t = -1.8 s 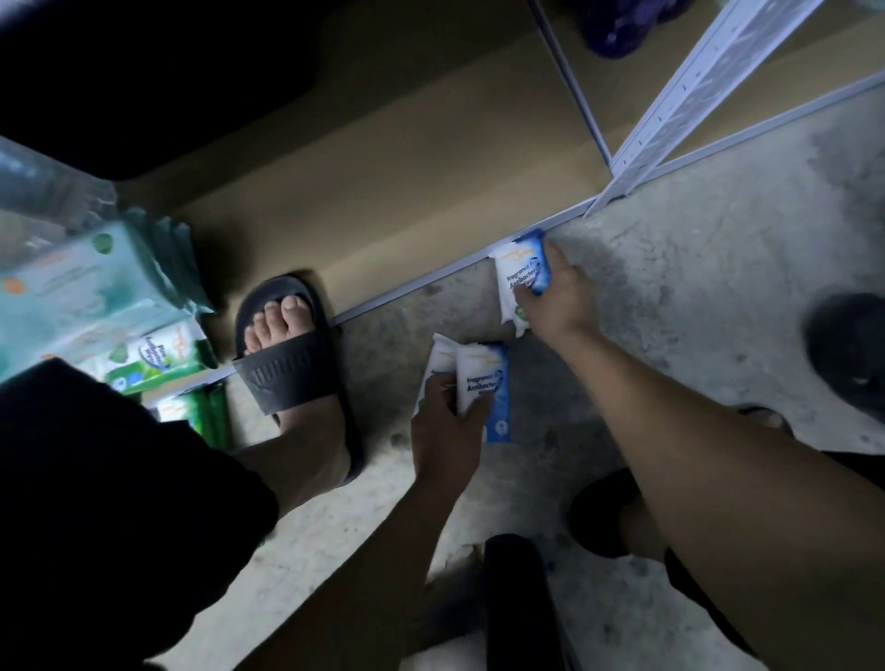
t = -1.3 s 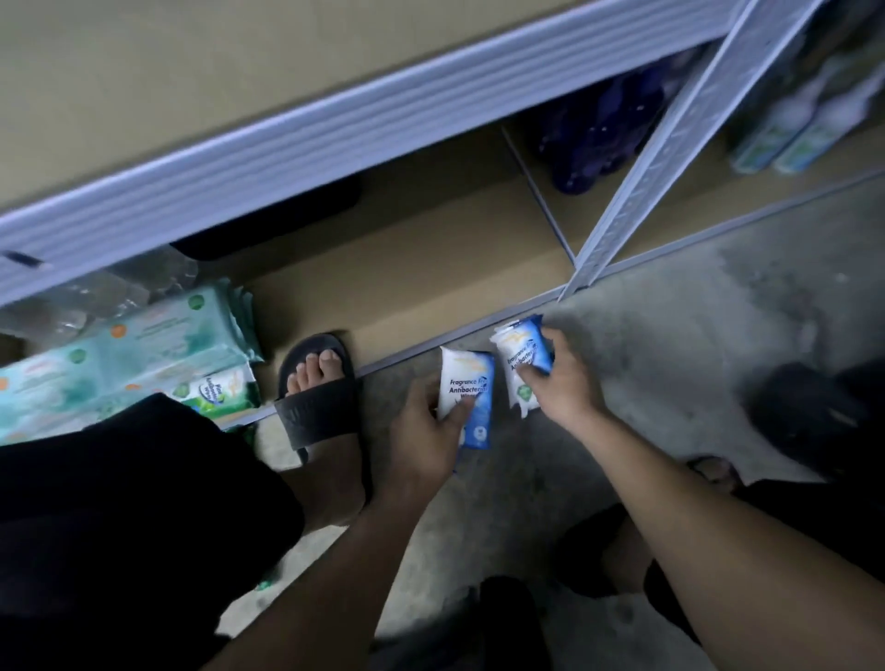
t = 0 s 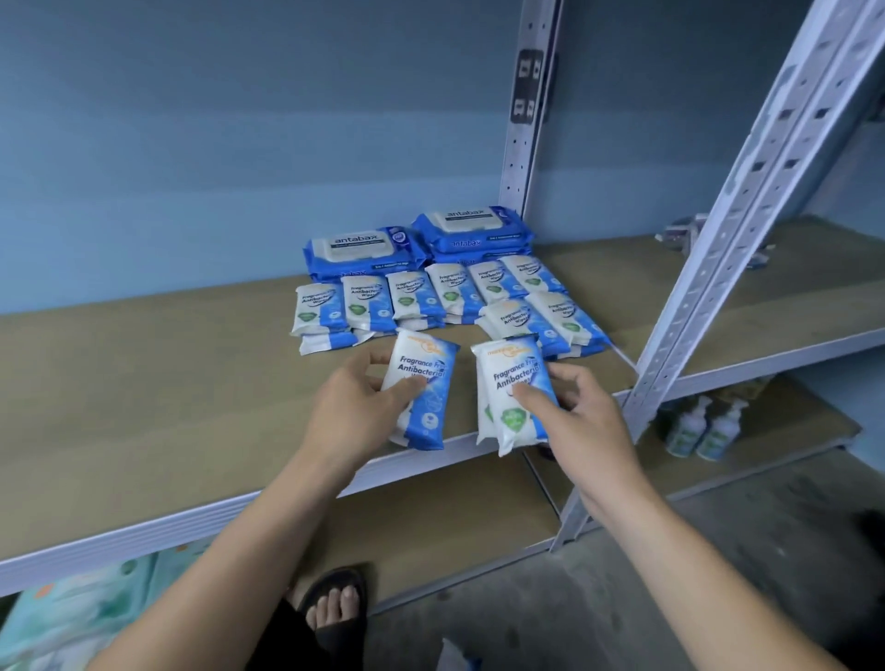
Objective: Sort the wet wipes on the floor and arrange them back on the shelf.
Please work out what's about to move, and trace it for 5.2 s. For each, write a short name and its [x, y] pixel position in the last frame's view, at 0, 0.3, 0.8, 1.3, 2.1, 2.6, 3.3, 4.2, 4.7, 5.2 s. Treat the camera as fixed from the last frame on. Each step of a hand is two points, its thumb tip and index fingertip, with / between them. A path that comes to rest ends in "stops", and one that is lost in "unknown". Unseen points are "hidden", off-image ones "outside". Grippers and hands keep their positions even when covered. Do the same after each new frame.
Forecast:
pair of small blue-white wipe packs: [513, 392] [479, 387] [474, 388] [475, 387] [474, 344] stops
pair of small blue-white wipe packs: [420, 387] [406, 397] [415, 396] [416, 393] [432, 359] [427, 348] stops
single small blue-white wipe pack: [456, 659] [456, 659] [456, 659] [456, 659] [456, 659] [456, 659] [456, 659] outside outside outside
left hand: [422, 374]/[405, 362] [404, 370]/[385, 391] [403, 399]/[396, 381] [418, 449]/[422, 397] [437, 390]/[433, 357] [433, 376]/[429, 348] [451, 416]/[425, 340] [455, 440]/[426, 350] stops
right hand: [516, 383]/[537, 365] [485, 365]/[509, 362] [487, 412]/[490, 384] [474, 441]/[478, 401] [489, 382]/[490, 351] [483, 368]/[483, 341] [481, 384]/[486, 345] [461, 660]/[469, 668] outside outside

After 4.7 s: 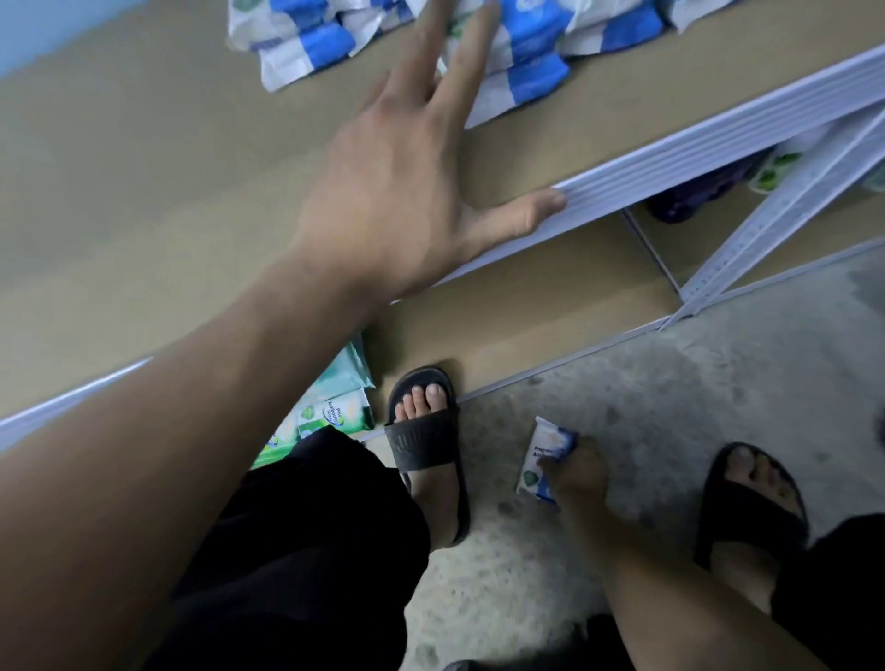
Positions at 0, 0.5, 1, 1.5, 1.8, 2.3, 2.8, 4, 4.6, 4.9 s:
single small blue-white wipe pack: [546, 459] [544, 454] [587, 371] [680, 269] [407, 196] [368, 179] [381, 96] [401, 74] stops
left hand: [560, 187]/outside [557, 187]/[481, 0] [561, 193]/outside [416, 179]/[375, 90] [273, 205]/[270, 148] [267, 198]/[270, 151] [276, 194]/[266, 145] [287, 268]/[231, 159] outside outside
right hand: [538, 467]/[556, 468] [536, 448]/[547, 458] [586, 366]/[600, 373] [669, 243]/[703, 228] [388, 156]/[436, 120] [390, 244]/[394, 171] [402, 147]/[421, 135] [367, 172]/outside outside outside

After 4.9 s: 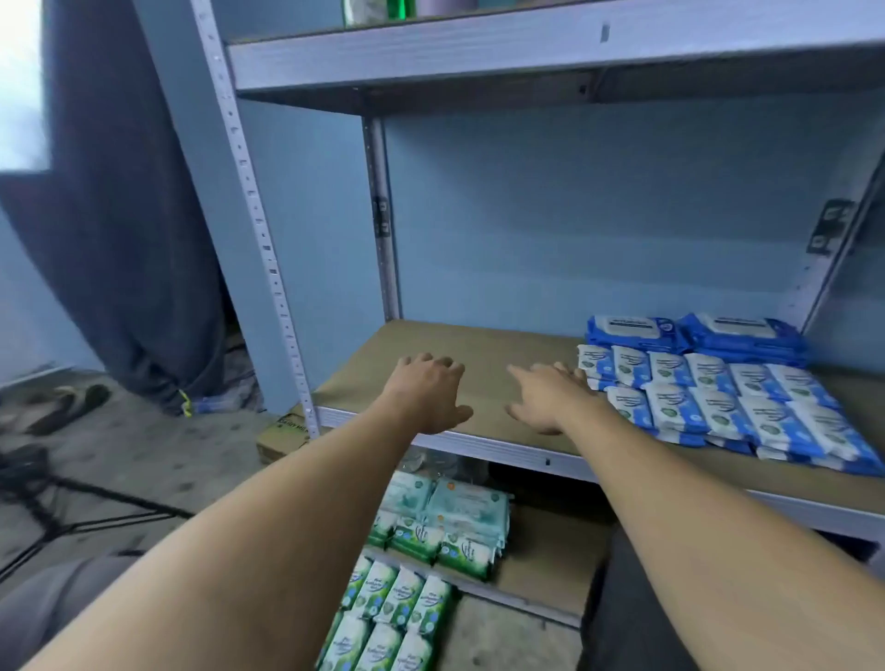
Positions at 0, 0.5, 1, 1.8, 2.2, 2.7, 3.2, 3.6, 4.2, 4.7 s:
stack of three teal wipe packs: [469, 510] [469, 510] [469, 510] [470, 505] [484, 505] [480, 515] [424, 511] [408, 430] [464, 379] [466, 380]
left hand: [471, 406]/[456, 370] [364, 493]/[347, 467] [406, 548]/[392, 526] [463, 503]/[442, 487] [475, 509]/[462, 492] [469, 519]/[460, 498] [409, 515]/[404, 489] [389, 443]/[388, 413] [450, 392]/[443, 358] [438, 397]/[433, 362]
right hand: [507, 405]/[511, 367] [391, 492]/[395, 456] [446, 558]/[459, 524] [473, 522]/[489, 515] [484, 518]/[504, 508] [484, 529]/[502, 519] [431, 526]/[457, 508] [422, 451]/[449, 428] [486, 382]/[497, 379] [496, 401]/[503, 369]

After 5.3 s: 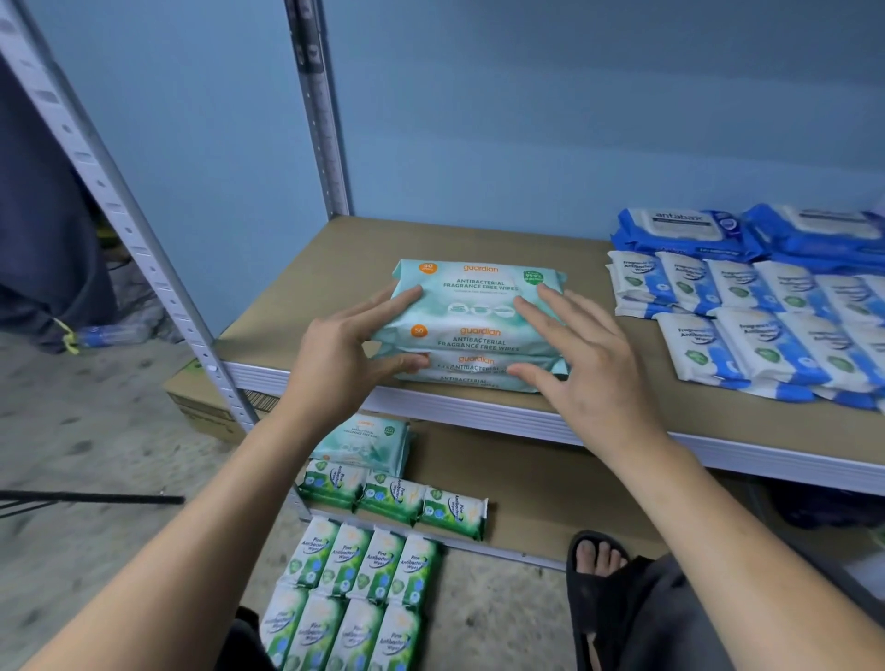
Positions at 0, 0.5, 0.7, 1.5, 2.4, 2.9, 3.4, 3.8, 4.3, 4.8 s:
stack of three teal wipe packs: [474, 322] [469, 321] [470, 318] [459, 300] [377, 223] [365, 206] [365, 202] [373, 204] stops
left hand: [423, 363]/[415, 288] [419, 378]/[371, 266] [386, 364]/[366, 308] [334, 347]/[337, 335] stops
right hand: [512, 368]/[521, 301] [493, 378]/[520, 288] [494, 377]/[517, 298] [474, 350]/[496, 280] [387, 259]/[397, 202] [374, 241]/[383, 188] [338, 242]/[334, 176] [338, 241]/[323, 187] [360, 232]/[364, 174] [381, 226]/[395, 182]

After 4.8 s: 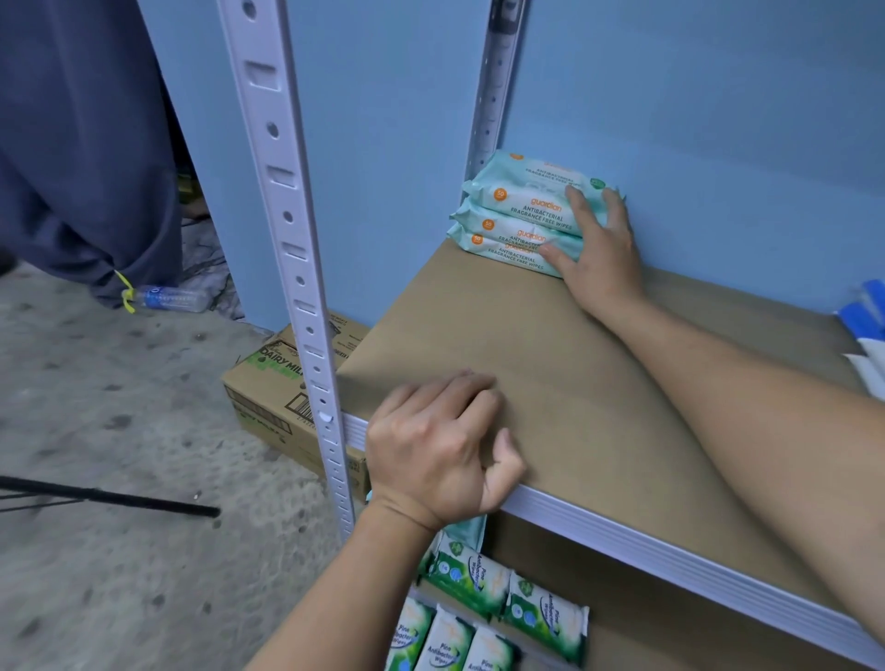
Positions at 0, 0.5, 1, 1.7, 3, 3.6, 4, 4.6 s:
stack of two teal wipe packs: [466, 531] [466, 531] [466, 531] [466, 531] [455, 487] [474, 491] [489, 493] [484, 632]
left hand: [503, 422]/[495, 405] [501, 432]/[481, 412] [492, 629]/[464, 534] [447, 651]/[419, 583] [440, 493]/[412, 468] [463, 504]/[439, 471] [478, 500]/[452, 456] [459, 644]/[426, 556]
right hand: [544, 246]/[574, 192] [571, 318]/[597, 243] [613, 657]/[600, 523] outside/[531, 596] [476, 517]/[483, 485] [489, 526]/[498, 488] [507, 527]/[514, 492] [525, 669]/[539, 581]

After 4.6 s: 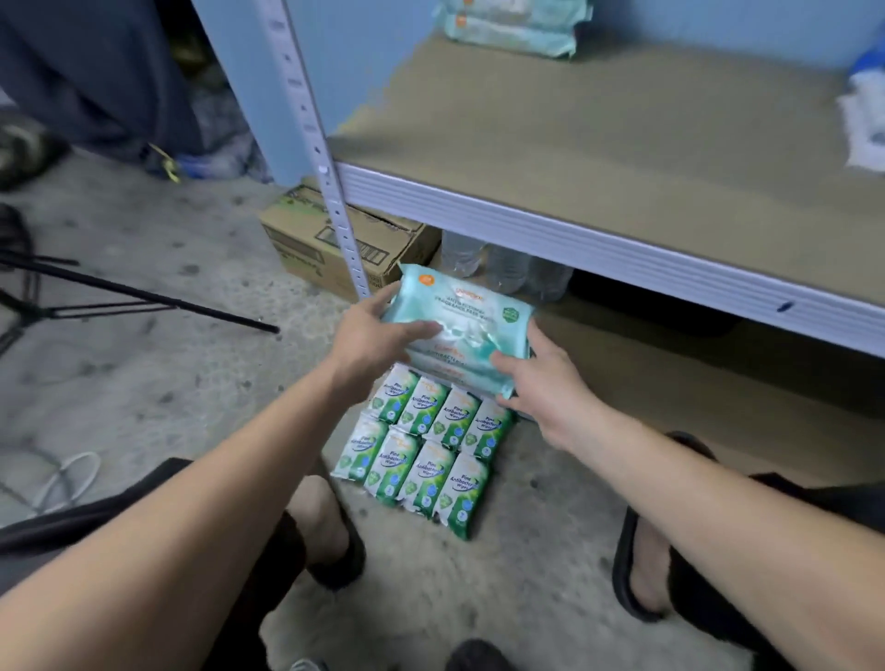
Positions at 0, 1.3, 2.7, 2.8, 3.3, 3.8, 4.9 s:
stack of two teal wipe packs: [458, 329] [742, 125] [722, 138] [725, 139] [724, 131] [691, 121] [678, 16]
left hand: [438, 333]/[417, 289] [636, 164]/[609, 91] [586, 194]/[584, 124] [583, 196]/[580, 127] [599, 156]/[601, 118] [540, 161]/[519, 140] [537, 162]/[518, 139]
right hand: [490, 356]/[507, 310] [795, 171]/[841, 83] [802, 227]/[831, 179] [804, 231]/[828, 183] [734, 217]/[785, 160] [691, 195]/[723, 104] [677, 70]/outside

